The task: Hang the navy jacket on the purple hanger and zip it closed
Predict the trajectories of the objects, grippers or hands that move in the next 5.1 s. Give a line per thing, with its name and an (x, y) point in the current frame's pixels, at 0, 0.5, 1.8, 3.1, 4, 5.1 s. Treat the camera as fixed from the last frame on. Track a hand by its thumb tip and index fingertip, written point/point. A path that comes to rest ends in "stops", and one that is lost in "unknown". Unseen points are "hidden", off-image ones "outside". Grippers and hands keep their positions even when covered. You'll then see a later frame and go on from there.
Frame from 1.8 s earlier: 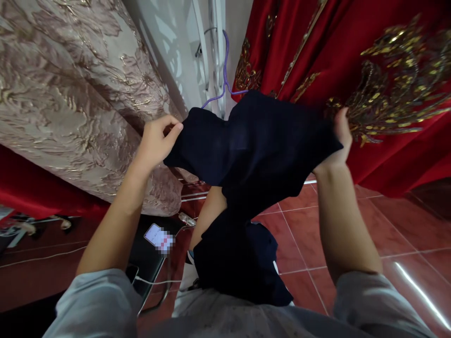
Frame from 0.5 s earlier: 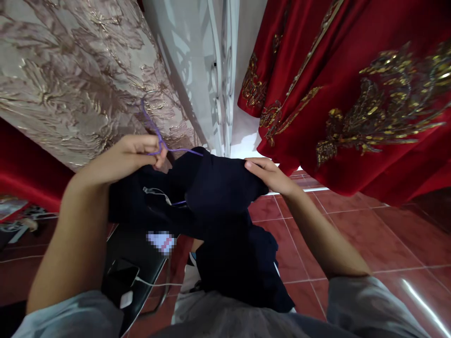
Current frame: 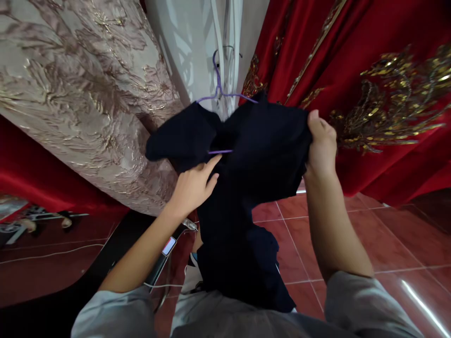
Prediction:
navy jacket: (236, 178) (227, 182) (224, 179) (229, 198) (231, 210) (227, 204)
left hand: (215, 175)/(219, 158) (222, 189)/(217, 185) (231, 193)/(228, 189) (188, 178)/(189, 183) (206, 194)/(201, 191) (175, 156)/(175, 160)
right hand: (310, 106)/(304, 125) (275, 182)/(273, 188) (239, 135)/(233, 154) (235, 185)/(235, 196) (227, 142)/(225, 145) (242, 145)/(254, 155)

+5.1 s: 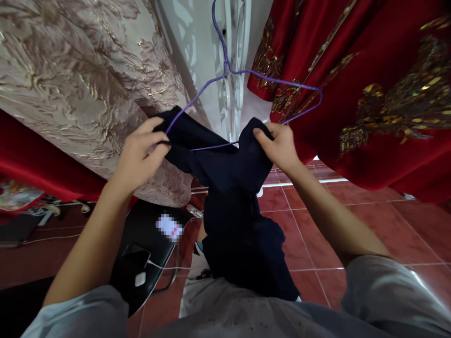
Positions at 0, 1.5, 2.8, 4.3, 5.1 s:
navy jacket: (233, 197) (243, 172) (232, 167) (245, 170) (227, 177)
purple wire hanger: (227, 72) (226, 67) (282, 56) (248, 76) (248, 76)
left hand: (176, 145)/(176, 149) (178, 103)/(178, 103) (127, 123)/(148, 120) (232, 179)/(225, 176) (228, 194)/(225, 186)
right hand: (251, 131)/(264, 143) (344, 71)/(297, 108) (278, 135)/(311, 85) (243, 178)/(240, 193) (233, 183)/(233, 195)

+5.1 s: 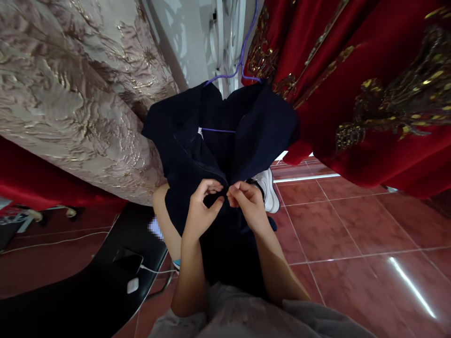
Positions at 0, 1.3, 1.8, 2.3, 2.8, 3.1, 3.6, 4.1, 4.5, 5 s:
navy jacket: (222, 178) (233, 173) (233, 173) (228, 172) (237, 176) (250, 183) (255, 216) (250, 220) (248, 214) (235, 200)
left hand: (224, 196)/(221, 188) (250, 192)/(252, 188) (213, 104)/(215, 104) (155, 125)/(157, 135) (206, 163)/(204, 170) (234, 175)/(234, 176) (251, 170)/(254, 169) unknown
right hand: (229, 185)/(229, 197) (267, 126)/(259, 142) (240, 135)/(241, 146) (221, 170)/(225, 178) (253, 175)/(252, 182) (257, 180)/(259, 184) (262, 169)/(257, 165) (243, 200)/(235, 190) (257, 162)/(268, 159) (241, 134)/(250, 142)

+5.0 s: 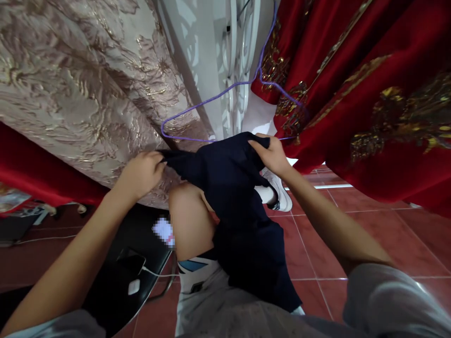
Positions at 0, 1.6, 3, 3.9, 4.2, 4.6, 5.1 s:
navy jacket: (240, 207) (261, 179) (239, 193) (248, 184) (245, 178) (257, 180) (243, 179)
purple wire hanger: (256, 81) (257, 73) (172, 97) (225, 72) (215, 51) (239, 73) (231, 79)
left hand: (165, 164)/(165, 168) (197, 128)/(202, 117) (160, 129)/(164, 126) (236, 180)/(252, 177) (230, 172)/(241, 159) (258, 192)/(268, 169) (235, 192)/(232, 181)
right hand: (249, 140)/(257, 148) (363, 95)/(313, 119) unknown

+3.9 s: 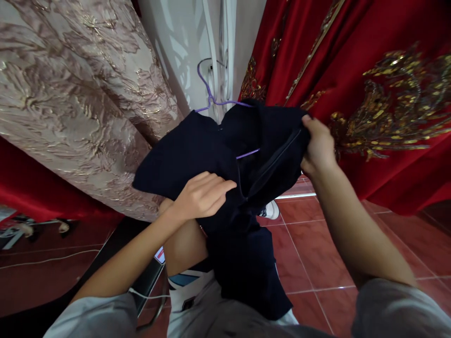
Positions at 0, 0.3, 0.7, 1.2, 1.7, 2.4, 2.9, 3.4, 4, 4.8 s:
navy jacket: (236, 192) (231, 187) (243, 189) (230, 188) (232, 190) (231, 187) (226, 190) (231, 202) (237, 237) (228, 210)
purple wire hanger: (211, 100) (203, 85) (222, 102) (214, 107) stops
left hand: (222, 189)/(235, 185) (217, 181)/(226, 170) (244, 200)/(251, 178) (222, 200)/(220, 190) (224, 202)/(213, 190) (231, 186)/(228, 178) (189, 136)/(185, 137) (187, 184)/(191, 191) (221, 206)/(221, 209) (177, 146)/(177, 141)
right hand: (300, 117)/(297, 119) (292, 107)/(285, 113) (322, 125)/(316, 131) (231, 197)/(232, 203) (235, 195)/(233, 207) (224, 126)/(222, 148) (225, 163)/(225, 176) (240, 186)/(240, 198) (232, 181)/(235, 180) (239, 157)/(247, 169)

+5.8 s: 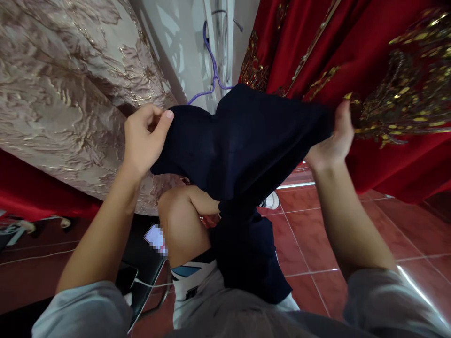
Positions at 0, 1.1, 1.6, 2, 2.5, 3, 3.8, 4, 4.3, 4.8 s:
navy jacket: (243, 174) (230, 170) (235, 184) (230, 175) (232, 177) (233, 172) (240, 172) (238, 186) (241, 226) (245, 231)
purple wire hanger: (216, 83) (273, 57) (236, 87) stops
left hand: (173, 113)/(168, 124) (165, 141)/(189, 142) unknown
right hand: (337, 98)/(286, 116) (274, 139)/(296, 104) (269, 160)/(276, 133) (235, 189)/(239, 201) (228, 195)/(231, 205) (244, 111)/(244, 132) (220, 169)/(224, 178) (244, 177)/(245, 186) (228, 192)/(233, 169) (227, 203)/(225, 198)

